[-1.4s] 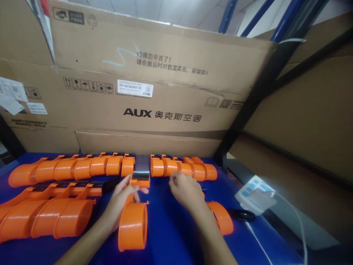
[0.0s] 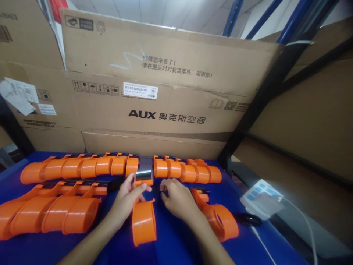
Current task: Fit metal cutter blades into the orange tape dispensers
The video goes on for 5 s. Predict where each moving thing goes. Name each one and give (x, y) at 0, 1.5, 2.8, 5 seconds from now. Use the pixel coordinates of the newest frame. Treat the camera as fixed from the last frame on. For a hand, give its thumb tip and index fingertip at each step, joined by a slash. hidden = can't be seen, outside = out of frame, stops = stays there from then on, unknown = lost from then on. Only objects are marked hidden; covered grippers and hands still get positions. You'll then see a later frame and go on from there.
orange tape dispenser: (143, 214) (143, 216) (143, 222) hidden
small blue plastic clip: (163, 191) (154, 185) (153, 186) hidden
left hand: (148, 183)/(145, 178) (146, 181)/(146, 178) (153, 191)/(157, 179) unknown
right hand: (166, 192)/(162, 190) (154, 184)/(157, 188) (156, 182)/(157, 175) (153, 179)/(157, 178)

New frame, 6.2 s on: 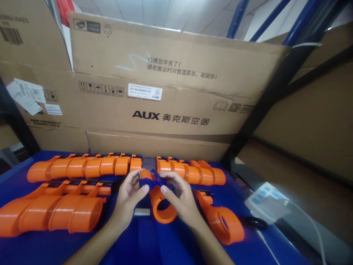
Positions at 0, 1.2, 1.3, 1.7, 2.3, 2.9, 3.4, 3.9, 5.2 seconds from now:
orange tape dispenser: (159, 200) (142, 179) (142, 179) (141, 181) (156, 190) (145, 186) (191, 172) (248, 206) (242, 219)
translucent blue cover: (159, 181) (158, 188) (158, 188) (157, 189) (163, 181) (140, 169) hidden hidden hidden
left hand: (148, 184)/(143, 169) (144, 185)/(138, 164) (146, 185)/(138, 165) (147, 184)/(139, 169) (137, 177)/(140, 166) (129, 167)/(134, 166) (138, 172)/(143, 173) (144, 178)/(145, 175) (153, 183)/(155, 185)
right hand: (162, 185)/(162, 175) (155, 195)/(159, 174) (155, 195)/(158, 175) (153, 197)/(156, 175) (161, 187)/(160, 171) (155, 207)/(157, 177) (201, 176)/(206, 169) (259, 202)/(268, 202) (213, 187)/(204, 166)

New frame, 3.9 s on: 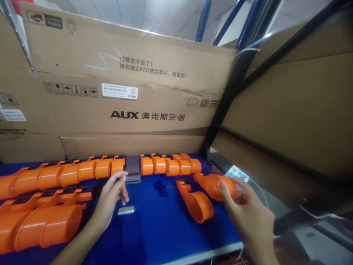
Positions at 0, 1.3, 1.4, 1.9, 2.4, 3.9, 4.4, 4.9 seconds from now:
orange tape dispenser: (217, 186) (214, 197) stops
orange tape dispenser: (184, 166) (184, 166) (184, 166) (182, 164) (181, 160) (124, 196) (121, 203) (119, 198)
metal cutter blade: hidden hidden hidden hidden hidden hidden (138, 195) (146, 167)
left hand: (125, 176)/(127, 174) (133, 180)/(137, 182) (133, 179)/(137, 181) (127, 176)/(133, 178) (126, 175)/(131, 177) (125, 173)/(128, 178) (122, 180)/(130, 188) (119, 177)/(131, 190)
right hand: (222, 181)/(230, 180) (191, 175)/(184, 157) (190, 174)/(182, 158) (188, 168)/(181, 155) (188, 166)/(180, 154) unknown

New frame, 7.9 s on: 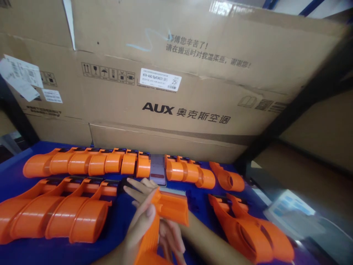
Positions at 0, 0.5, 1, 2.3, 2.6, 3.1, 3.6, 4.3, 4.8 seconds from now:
orange tape dispenser: hidden (158, 235) (160, 237) (169, 234) (163, 231) (160, 230) (161, 228) stops
metal cutter blade: hidden (173, 191) (172, 190) (167, 185) (165, 183) (163, 180) (161, 178) stops
black plastic blade clip: hidden hidden (160, 187) (168, 190) (165, 188) (163, 186) (161, 183) stops
small blue plastic clip: hidden hidden hidden hidden hidden hidden (185, 194) (180, 187) (179, 184)

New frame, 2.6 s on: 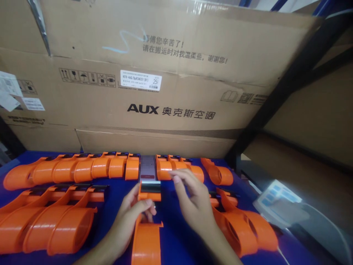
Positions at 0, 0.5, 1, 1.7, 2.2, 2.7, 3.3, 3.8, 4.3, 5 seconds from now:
orange tape dispenser: (147, 232) (144, 231) (145, 229) (145, 229) (148, 228) (147, 229) (148, 231) (144, 234) (147, 242) (137, 224)
metal cutter blade: (151, 183) (149, 180) (147, 178) (146, 177) (146, 178) (145, 177) (147, 180) (147, 179) hidden hidden
black plastic blade clip: (151, 188) (149, 186) (147, 184) (146, 183) (146, 183) (145, 182) (147, 186) (147, 184) (152, 188) hidden
small blue plastic clip: hidden hidden (174, 192) (163, 185) (163, 183) (160, 192) (157, 196) (159, 189) (157, 195) (132, 176)
left hand: (153, 197)/(153, 192) (151, 194)/(150, 190) (150, 192)/(148, 189) (149, 190)/(148, 188) (149, 188)/(149, 186) (148, 188)/(148, 185) (151, 190)/(150, 187) (149, 189)/(151, 179) (157, 199)/(160, 184) (129, 175)/(148, 180)
right hand: (176, 177)/(169, 173) (179, 194)/(182, 189) (173, 187)/(174, 187) (167, 187)/(164, 178) (167, 182)/(169, 175) (162, 192)/(163, 199) (160, 194)/(163, 204) (168, 184)/(165, 171) (159, 191)/(160, 179) (157, 210)/(166, 217)

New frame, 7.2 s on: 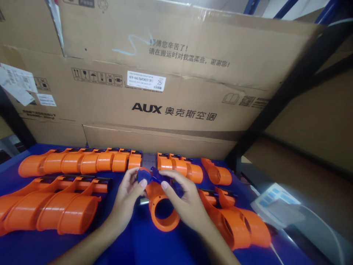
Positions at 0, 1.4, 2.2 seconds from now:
orange tape dispenser: (161, 206) (137, 180) (136, 182)
translucent blue cover: (160, 179) (156, 188) (154, 189)
left hand: (146, 178)/(143, 170) (146, 183)/(136, 168) (144, 185)/(133, 171)
right hand: (163, 181)/(160, 172) (153, 200)/(155, 175) (152, 201)/(154, 178)

